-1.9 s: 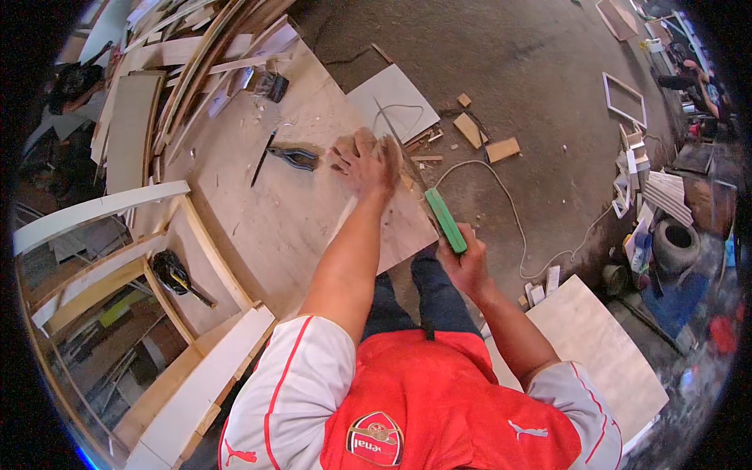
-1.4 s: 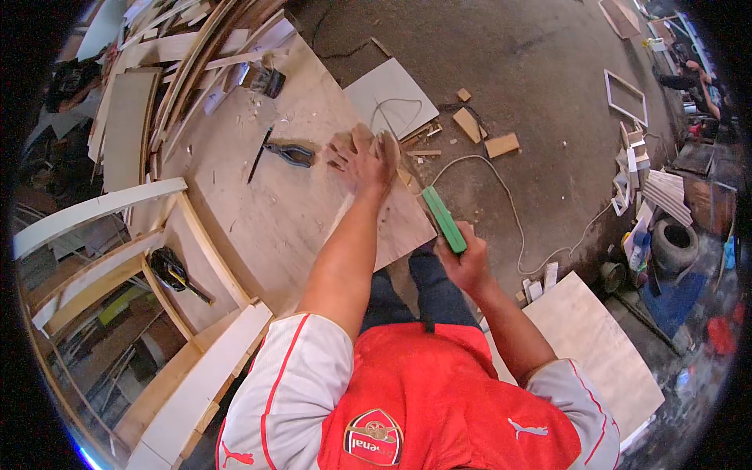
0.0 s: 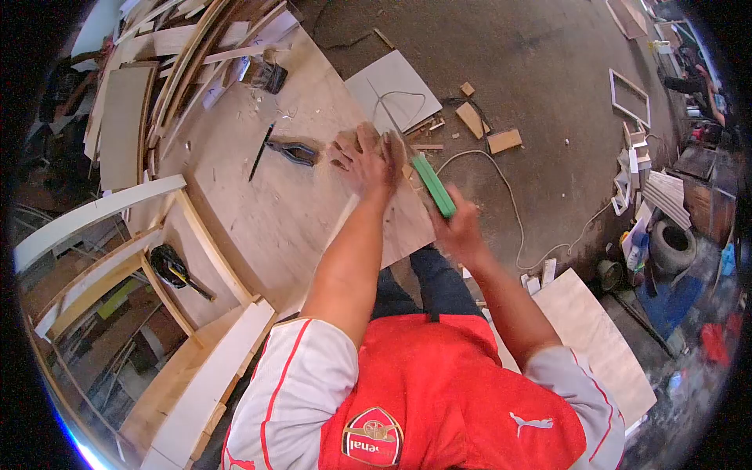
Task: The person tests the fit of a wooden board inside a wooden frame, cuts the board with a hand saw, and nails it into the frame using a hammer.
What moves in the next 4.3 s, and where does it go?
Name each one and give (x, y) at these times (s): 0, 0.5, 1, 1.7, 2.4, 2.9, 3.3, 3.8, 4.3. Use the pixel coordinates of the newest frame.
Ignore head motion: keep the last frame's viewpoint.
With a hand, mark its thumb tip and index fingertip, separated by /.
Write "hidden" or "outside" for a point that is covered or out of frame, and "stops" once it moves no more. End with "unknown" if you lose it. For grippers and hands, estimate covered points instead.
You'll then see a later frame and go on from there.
hand saw with green handle: (411, 156) (420, 163) (400, 130) (413, 152) (407, 144) (408, 145) (408, 146) (446, 163) (468, 197)
pale wooden board: (350, 207) (349, 207) (348, 207) (348, 207) (349, 206) (349, 205) (349, 206) (349, 207) (343, 223)
left hand: (387, 142)/(361, 127) (386, 139)/(358, 126) (385, 139)/(357, 125) (385, 139)/(359, 125) (384, 137)/(357, 123) (386, 139)/(358, 125) (384, 137)/(358, 122) (389, 143)/(363, 125) (393, 173)/(374, 156)
right hand: (429, 208)/(436, 194) (440, 211)/(447, 206) (421, 174)/(424, 167) (434, 202)/(438, 187) (429, 194)/(434, 186) (427, 196)/(432, 186) (427, 197)/(431, 185) (451, 201)/(459, 198) (468, 236)/(475, 230)

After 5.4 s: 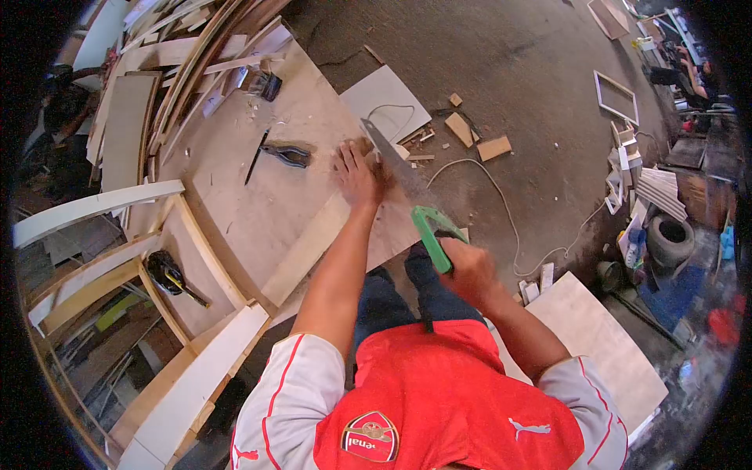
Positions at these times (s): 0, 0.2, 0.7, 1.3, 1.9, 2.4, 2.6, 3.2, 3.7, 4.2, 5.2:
hand saw with green handle: (414, 194) (414, 192) (455, 207) (442, 213) (437, 224) (430, 211) (427, 206) (423, 196) (432, 192) (393, 206) (308, 219)
pale wooden board: (330, 220) (331, 218) (323, 199) (319, 182) (318, 181) (317, 181) (316, 181) (317, 181) (314, 181) (298, 203) (248, 307)
left hand: (377, 158)/(352, 142) (369, 158)/(344, 143) (390, 161)/(370, 137) (382, 154)/(360, 136) unknown
right hand: (440, 263)/(440, 247) (441, 262)/(445, 250) (476, 254)/(484, 252) (464, 265)/(472, 259) (454, 266)/(462, 264) (451, 260)/(457, 254) (445, 253)/(453, 249) (439, 240)/(448, 238) (443, 234)/(451, 230) (416, 256)/(421, 247) (318, 290)/(322, 284)

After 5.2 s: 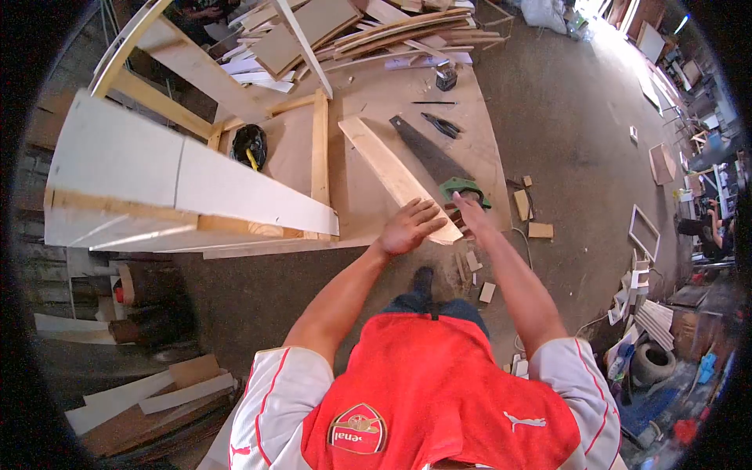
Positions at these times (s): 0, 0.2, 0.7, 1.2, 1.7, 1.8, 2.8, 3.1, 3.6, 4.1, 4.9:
hand saw with green handle: (437, 162) (437, 162) (437, 162) (437, 162) (437, 162) (437, 162) (440, 166) (437, 167) (335, 177) (314, 173) hidden
pale wooden board: (396, 177) (400, 211) (398, 312) (302, 356) (233, 340) (234, 339) (350, 272) (345, 277) (340, 291) (324, 298) (298, 320)
left hand: (427, 235)/(443, 221) (434, 274)/(446, 266) (389, 344)/(357, 314) (230, 298)/(236, 287) (205, 316)/(218, 309) (211, 320)/(224, 314) (333, 275)/(343, 273) (329, 281)/(338, 279) (326, 295)/(335, 291) (317, 300)/(326, 295) (278, 319)/(292, 313)
right hand: (451, 204)/(448, 207) (446, 234)/(445, 240) (443, 373)/(450, 374) (371, 398)/(387, 398) (272, 371)/(295, 372) (273, 367)/(297, 370) (455, 217)/(464, 201) (456, 219)/(459, 202) (372, 204)/(365, 195) (325, 196)/(318, 191) (348, 316)/(371, 314)

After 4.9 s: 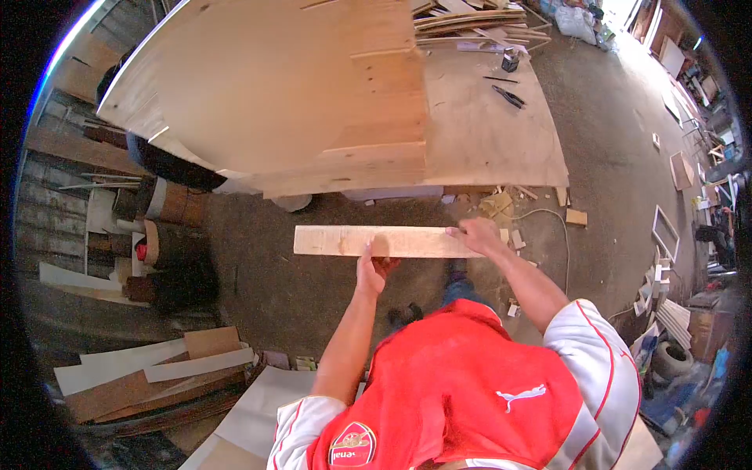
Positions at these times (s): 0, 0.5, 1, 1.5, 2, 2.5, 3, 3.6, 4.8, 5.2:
pale wooden board: (390, 241) (323, 288) (290, 273) (251, 237) (202, 224) (176, 173) (209, 122) (275, 119) (289, 111) (308, 127)
left hand: (366, 241)/(380, 238) (265, 291)/(273, 287) (231, 273)/(235, 270) (208, 235)/(214, 235) (171, 217)/(170, 215) (143, 166)/(142, 163) (177, 118)/(179, 117) (250, 99)/(256, 101) (265, 101)/(275, 92) (296, 107)/(308, 99)
right hand: (449, 231)/(466, 236) (375, 276)/(400, 279) (340, 258)/(363, 264) (297, 229)/(316, 237) (234, 245)/(239, 225) (207, 194)/(209, 171) (230, 136)/(233, 116) (289, 136)/(300, 129) (290, 122)/(304, 107) (297, 121)/(315, 115)

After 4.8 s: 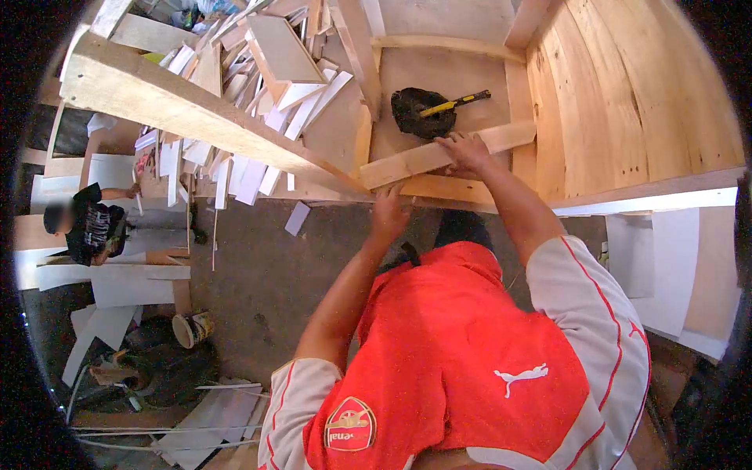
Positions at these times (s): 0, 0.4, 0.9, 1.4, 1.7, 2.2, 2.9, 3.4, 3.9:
left hand: (411, 200)/(399, 181) (407, 174)/(400, 154) (409, 173)/(398, 152) (416, 171)/(397, 150) (414, 170)/(395, 151) (421, 168)/(403, 150) (413, 160)/(397, 151) (413, 158)/(398, 148) (420, 146)/(402, 143)
right hand: (450, 168)/(437, 139) (441, 165)/(439, 138) (452, 160)/(472, 132) unknown

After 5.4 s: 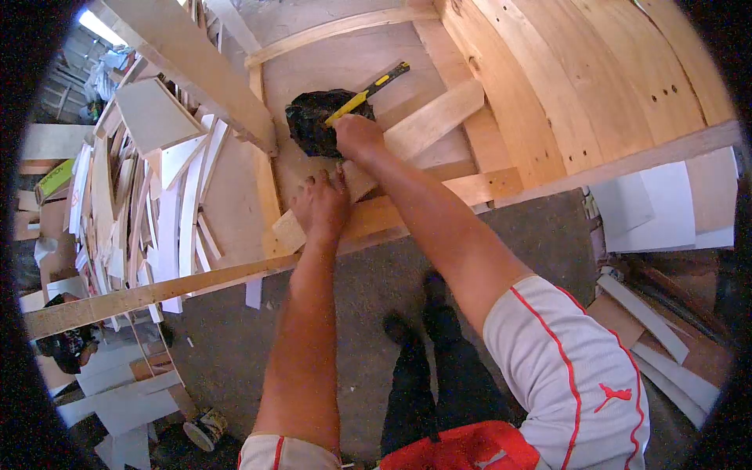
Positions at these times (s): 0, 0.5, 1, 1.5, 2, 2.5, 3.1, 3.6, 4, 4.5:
pale pink wood strip: (169, 241) (169, 241) (169, 241) (169, 241) (169, 241) (169, 241) (169, 241) (169, 241) (174, 255) (186, 343)
small metal nails: hidden (345, 117) (351, 107) (419, 103) (420, 105) (370, 175) (200, 337) (170, 298) (174, 339) (230, 425)
left hand: (336, 170)/(324, 180) (343, 176)/(328, 181) (336, 169)/(325, 177) (340, 173)/(325, 183) (341, 178)/(332, 173) (343, 196)/(338, 189) (200, 334)/(212, 333) (166, 293)/(174, 291) (165, 334)/(177, 330) (223, 424)/(234, 423)
right hand: (340, 128)/(337, 127) (339, 116)/(341, 114) (344, 107)/(344, 113) (415, 97)/(417, 103) (419, 97)/(420, 100) (364, 172)/(369, 173) (221, 314)/(228, 306) (167, 286)/(181, 277) (161, 287)/(173, 277) (183, 400)/(204, 386)

